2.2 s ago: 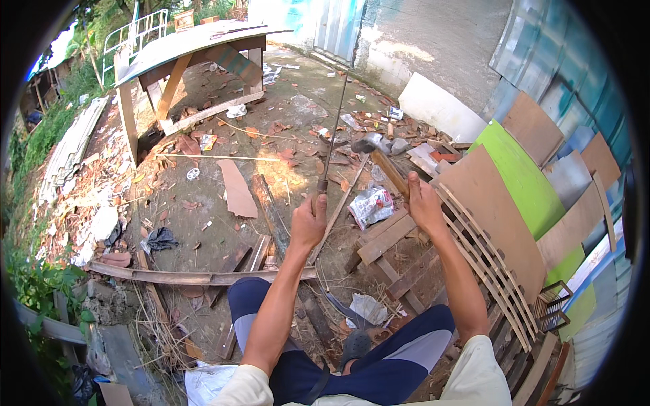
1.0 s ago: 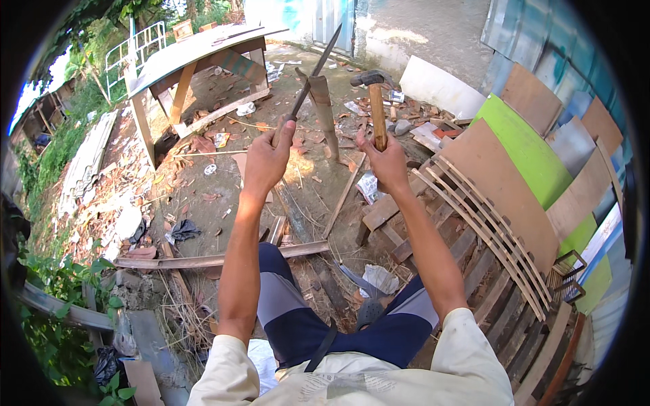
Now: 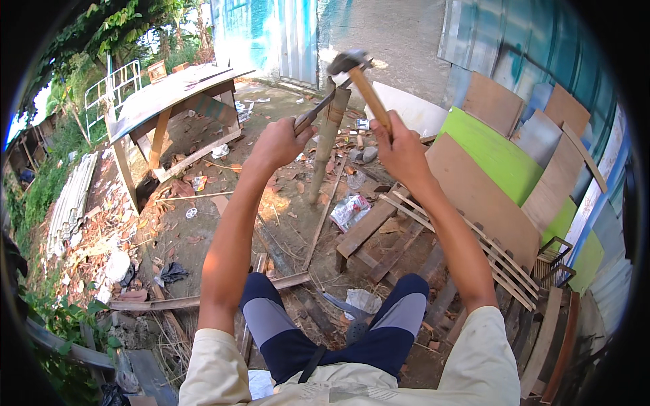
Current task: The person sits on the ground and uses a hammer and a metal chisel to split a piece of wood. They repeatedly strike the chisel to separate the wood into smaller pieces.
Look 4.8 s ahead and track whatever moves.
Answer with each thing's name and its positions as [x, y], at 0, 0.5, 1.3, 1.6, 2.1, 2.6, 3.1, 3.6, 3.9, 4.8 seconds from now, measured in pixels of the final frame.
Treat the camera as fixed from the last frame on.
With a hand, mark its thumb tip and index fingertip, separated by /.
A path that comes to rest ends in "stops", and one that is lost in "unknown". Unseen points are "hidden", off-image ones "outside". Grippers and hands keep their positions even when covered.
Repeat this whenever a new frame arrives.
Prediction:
claw hammer with wooden handle: [370, 96] [357, 101] [413, 56] [387, 80] [394, 60] [414, 50] [370, 169] [335, 309] [342, 316] [346, 321]
long metal blade with handle: [323, 105] [341, 107] [327, 94] [316, 97] [320, 104] [316, 104] [307, 105] [279, 119] [266, 124] [269, 118]
bamboo pole: [327, 140] [327, 140] [327, 140] [327, 140] [327, 140] [327, 140] [327, 140] [304, 132] [291, 135] [285, 139]
left hand: [314, 130]/[292, 138] [330, 131]/[307, 135] [290, 126]/[276, 126] [282, 127]/[270, 128] [284, 135]/[276, 135] [284, 135]/[276, 136] [290, 138]/[268, 149] [286, 144]/[269, 155] [270, 158]/[258, 166] [265, 147]/[258, 154]
right hand: [370, 125]/[383, 132] [369, 119]/[381, 126] [400, 88]/[406, 101] [392, 103]/[401, 114] [396, 86]/[406, 101] [405, 78]/[412, 92] [369, 186]/[371, 196] [329, 313]/[333, 320] [335, 319]/[343, 323] [340, 322]/[344, 321]

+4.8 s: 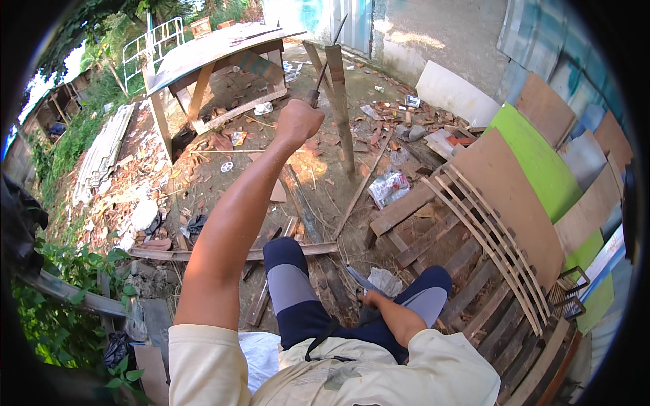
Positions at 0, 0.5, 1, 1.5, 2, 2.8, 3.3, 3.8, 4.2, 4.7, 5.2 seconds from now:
claw hammer with wooden handle: [364, 298] [366, 299] [364, 305] [418, 86] [396, 79] [408, 60] [409, 70] [403, 75] [423, 62] [414, 62] [413, 78]
long metal blade with handle: [320, 81] [304, 78] [323, 78] [329, 76] [332, 90] [345, 99] [351, 105] [349, 106] [343, 115] [341, 114] [352, 117]
bamboo pole: [340, 110] [328, 108] [336, 109] [339, 106] [342, 109] [354, 105] [359, 106] [358, 104] [353, 109] [353, 105] [361, 105]
left hand: [313, 111]/[304, 118] [315, 108]/[313, 117] [334, 114]/[327, 122] [335, 113]/[329, 121] [334, 122]/[329, 128] [346, 132]/[342, 142] [352, 138]/[346, 144] [350, 140]/[344, 145] [346, 146]/[339, 150] [343, 144]/[336, 148] [352, 147]/[345, 154]
right hand: [358, 298]/[362, 297] [358, 298]/[365, 299] [358, 299]/[362, 303] [420, 136]/[421, 130] [416, 92]/[427, 96] [418, 99]/[425, 104] [420, 106]/[426, 111] [415, 110]/[422, 115] [420, 105]/[425, 114] [410, 107]/[417, 110] [414, 114]/[421, 121]

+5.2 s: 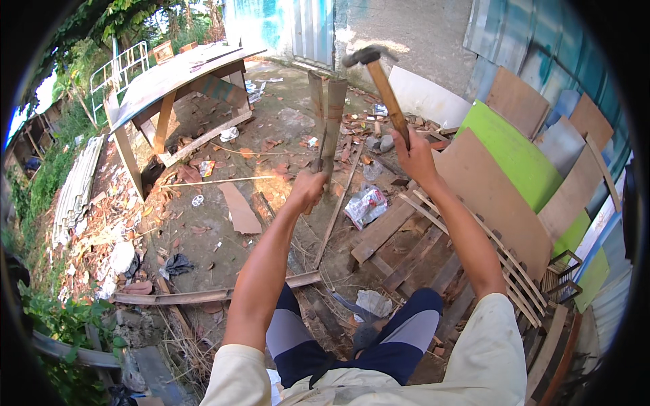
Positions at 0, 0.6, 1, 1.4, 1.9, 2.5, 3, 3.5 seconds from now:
claw hammer with wooden handle: [386, 96] [385, 93] [352, 141] [391, 138] [421, 127] [393, 156] [397, 162] [395, 167]
long metal blade with handle: [322, 145] [316, 139] [314, 136] [321, 132] [338, 140] [343, 150] [352, 153] [345, 160]
bamboo pole: [331, 134] [326, 130] [324, 136] [324, 139] [346, 144] [359, 149] [368, 150] [369, 152]
left hand: [324, 178]/[318, 187] [317, 172]/[312, 181] [304, 166]/[292, 173] [295, 159]/[280, 163] [309, 164]/[298, 165] [322, 167]/[313, 168] [330, 168]/[321, 170] [328, 171]/[321, 173]
right hand: [390, 138]/[398, 143] [391, 130]/[397, 130] [368, 169]/[374, 167] [377, 170]/[381, 168] [398, 161]/[404, 162] [400, 169]/[404, 170] [403, 180]/[406, 182] [397, 186]/[401, 184]

